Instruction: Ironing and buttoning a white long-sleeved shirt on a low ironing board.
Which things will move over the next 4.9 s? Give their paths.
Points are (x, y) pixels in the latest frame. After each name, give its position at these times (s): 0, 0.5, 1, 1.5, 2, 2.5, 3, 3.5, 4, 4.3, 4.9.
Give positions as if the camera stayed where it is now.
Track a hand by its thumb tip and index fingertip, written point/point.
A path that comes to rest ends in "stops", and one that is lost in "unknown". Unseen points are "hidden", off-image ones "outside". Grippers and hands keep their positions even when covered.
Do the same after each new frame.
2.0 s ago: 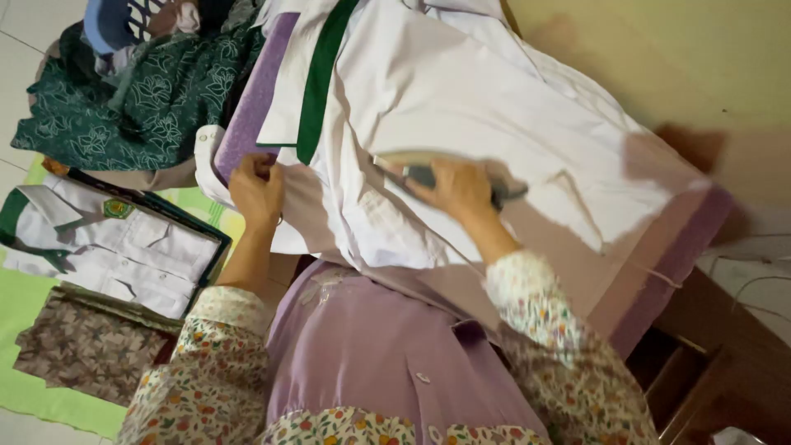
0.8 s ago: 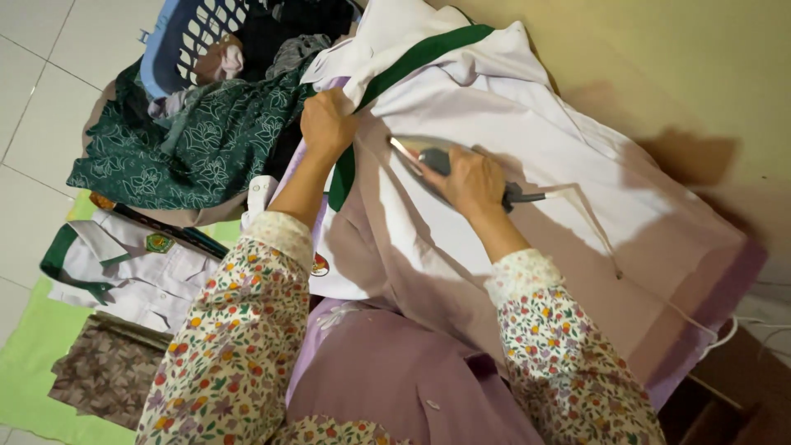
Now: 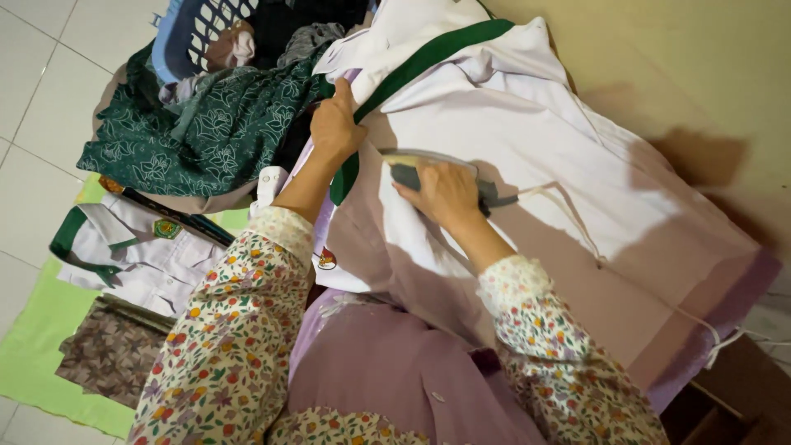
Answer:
gray and silver clothes iron: (436, 179) (465, 248) (417, 201) (418, 172) (428, 138) (455, 223) (494, 239) (586, 211) (565, 306) (644, 237) (609, 308)
white long-sleeved shirt with green trim: (507, 185) (505, 188) (504, 185) (499, 187) (502, 189) (491, 186) (506, 203) stops
left hand: (362, 128)/(341, 89) (359, 142)/(348, 99) (360, 134)/(344, 108) (359, 120)/(348, 106) (358, 113)/(340, 109) (358, 118)/(333, 119) (409, 136)/(413, 100) (462, 196)/(478, 155) (484, 216)/(491, 171) (485, 209)/(494, 164) (302, 193)/(292, 177)
right hand: (394, 188)/(422, 177) (426, 268)/(457, 252) (366, 219)/(397, 205) (372, 184)/(406, 177) (403, 125)/(435, 132) (419, 231)/(449, 215) (463, 236)/(490, 229) (560, 193)/(582, 201) (534, 289)/(553, 296) (627, 208)/(641, 215) (589, 287)/(598, 300)

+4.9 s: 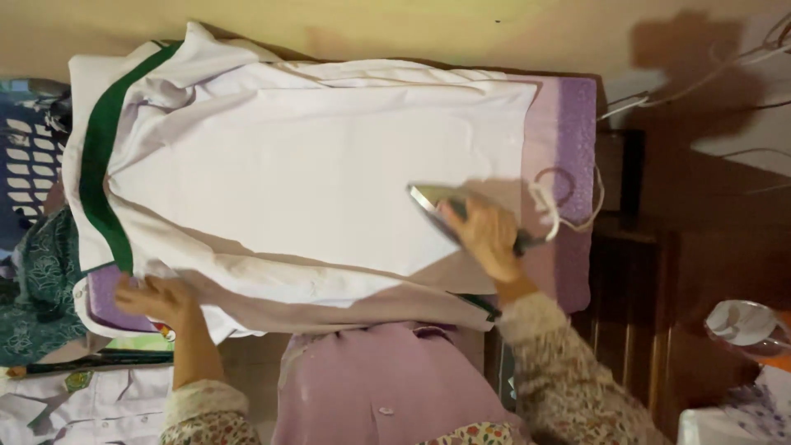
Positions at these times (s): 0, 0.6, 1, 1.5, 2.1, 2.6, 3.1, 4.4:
gray and silver clothes iron: (462, 219) (499, 221) (532, 195) (574, 163) (567, 157) stops
white long-sleeved shirt with green trim: (303, 192) (311, 171) (304, 190) (335, 200) (332, 185) (327, 209) (337, 188) (322, 149)
left hand: (167, 274)/(145, 268) (162, 251)/(131, 253) (157, 254)/(119, 264) (131, 239)/(153, 243) (150, 211)/(146, 202) (143, 312)/(135, 311) (204, 209)/(155, 192) (359, 136)/(335, 78)
right hand: (442, 209)/(467, 213) (463, 242)/(482, 224) (535, 170)/(552, 186) (551, 176)/(566, 169) (521, 219)/(536, 211) (520, 293)/(531, 274) (517, 222)/(517, 218) (508, 61)/(511, 54)

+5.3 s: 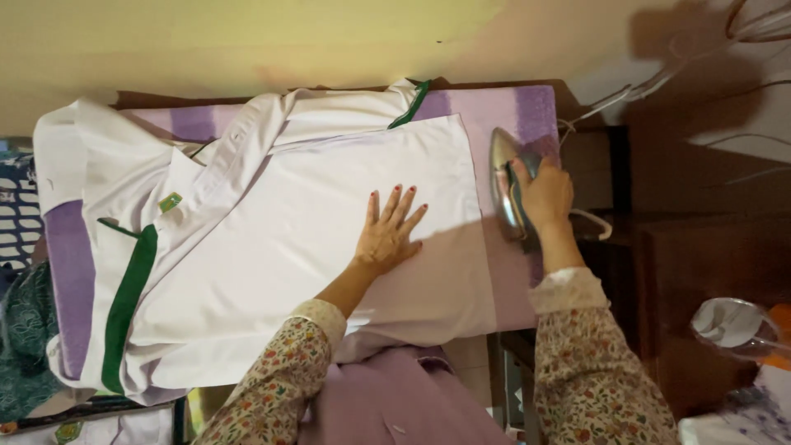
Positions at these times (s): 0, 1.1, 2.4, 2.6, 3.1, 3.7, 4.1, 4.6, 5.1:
gray and silver clothes iron: (519, 188) (421, 200) (239, 239) (239, 229) (229, 223) (231, 243) (227, 247) (214, 260) (202, 268)
white long-sleeved shirt with green trim: (278, 241) (278, 241) (263, 261) (266, 257) (261, 254) (286, 260) (306, 256) (317, 253) (305, 257)
left hand: (418, 249)/(424, 206) (354, 231)/(332, 189) (211, 245)/(180, 221) (188, 274)/(161, 249) (155, 327)/(140, 302) (188, 269)/(183, 250) (194, 274)/(187, 258) (202, 261)/(204, 255) (166, 294)/(96, 289)
right hand: (513, 162)/(538, 171) (391, 195)/(419, 179) (205, 231)/(238, 211) (207, 225)/(236, 204) (201, 220)/(230, 199) (213, 255)/(237, 224) (203, 258)/(227, 232) (183, 264)/(207, 239) (168, 274)/(195, 249)

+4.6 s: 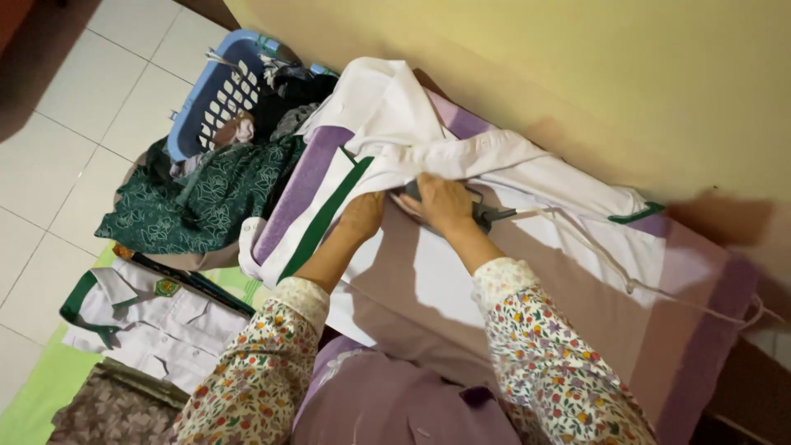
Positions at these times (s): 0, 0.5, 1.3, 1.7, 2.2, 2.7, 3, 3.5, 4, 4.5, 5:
gray and silver clothes iron: (439, 205) (423, 205) (398, 190) (388, 218) (408, 208) (424, 245) (445, 274) (498, 309) (598, 403) (614, 367) (669, 293)
white long-sleeved shirt with green trim: (445, 247) (450, 245) (458, 239) (457, 237) (455, 239) (444, 245) (442, 245) (442, 245) (416, 233) (427, 219) (421, 242)
left hand: (380, 197)/(379, 193) (359, 205)/(323, 169) (330, 189)/(316, 183) (309, 203)/(302, 196) (303, 214)/(292, 208) (297, 230)/(284, 224) (337, 217)/(308, 186) (560, 216)/(566, 200) (617, 236)/(622, 224) (655, 228)/(658, 228) (608, 249)/(628, 233)
right hand: (401, 192)/(428, 185) (384, 192)/(413, 186) (362, 184)/(388, 174) (352, 213)/(375, 199) (364, 198)/(390, 192) (388, 240)/(414, 233) (412, 271)/(435, 260) (467, 306)/(480, 302) (567, 397)/(588, 396) (585, 359)/(603, 355) (654, 269)/(678, 280)

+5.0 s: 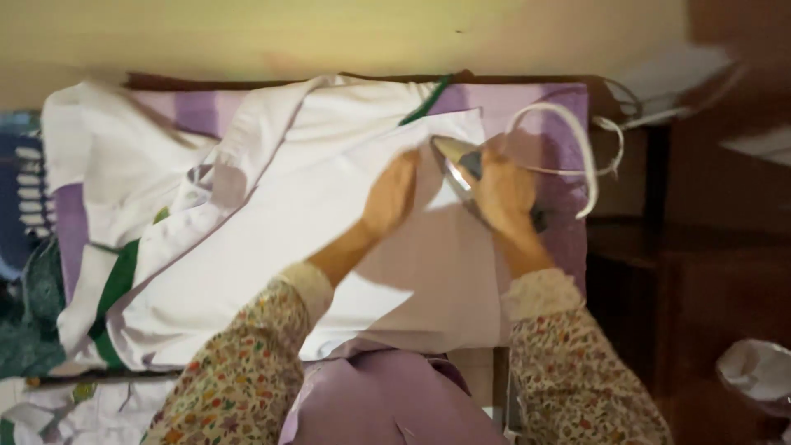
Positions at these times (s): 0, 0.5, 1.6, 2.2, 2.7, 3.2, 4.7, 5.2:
gray and silver clothes iron: (482, 180) (411, 213) (304, 268) (271, 263) (334, 204) (383, 302) (438, 186) (418, 288)
left hand: (405, 172)/(409, 148) (333, 225)/(313, 188) (214, 295)/(187, 273) (190, 302)/(182, 270) (218, 300)/(201, 273) (301, 287)/(288, 256) (311, 288)/(294, 254) (298, 288)/(279, 259)
right hand: (455, 167)/(486, 162) (377, 222)/(406, 205) (272, 289)/(297, 265) (230, 278)/(262, 257) (297, 212)/(324, 186) (352, 313)/(376, 293) (406, 194)/(432, 173) (388, 305)/(412, 286)

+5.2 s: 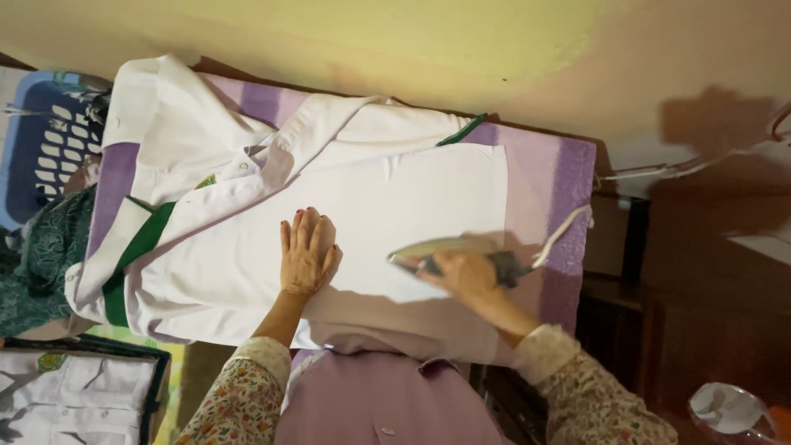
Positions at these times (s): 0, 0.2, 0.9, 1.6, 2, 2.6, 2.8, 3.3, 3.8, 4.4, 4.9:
gray and silver clothes iron: (451, 265) (491, 180) (399, 188) (328, 207) (402, 239) (567, 182) (574, 170) (541, 129) (477, 165) (529, 184) (558, 193)
white long-sleeved shirt with green trim: (303, 216) (303, 216) (303, 216) (321, 217) (337, 220) (327, 220) (334, 213) (316, 198) (297, 207) (304, 223) (314, 221)
left hand: (334, 247)/(320, 215) (327, 249)/(315, 220) (243, 284)/(233, 269) (203, 224)/(205, 204) (325, 200)/(322, 174) (319, 130)/(305, 105) (344, 141)/(341, 124) (352, 172)/(339, 156) (348, 126)/(336, 121) (377, 212)/(404, 188) (340, 271)/(345, 239)
right hand: (421, 276)/(444, 263) (456, 176)/(491, 165) (366, 187)/(399, 172) (284, 211)/(312, 197) (367, 233)/(396, 227) (551, 158)/(582, 163) (548, 161)/(579, 153) (507, 133)/(531, 120) (439, 169)/(459, 158) (509, 160)/(540, 159) (439, 206)/(458, 173)

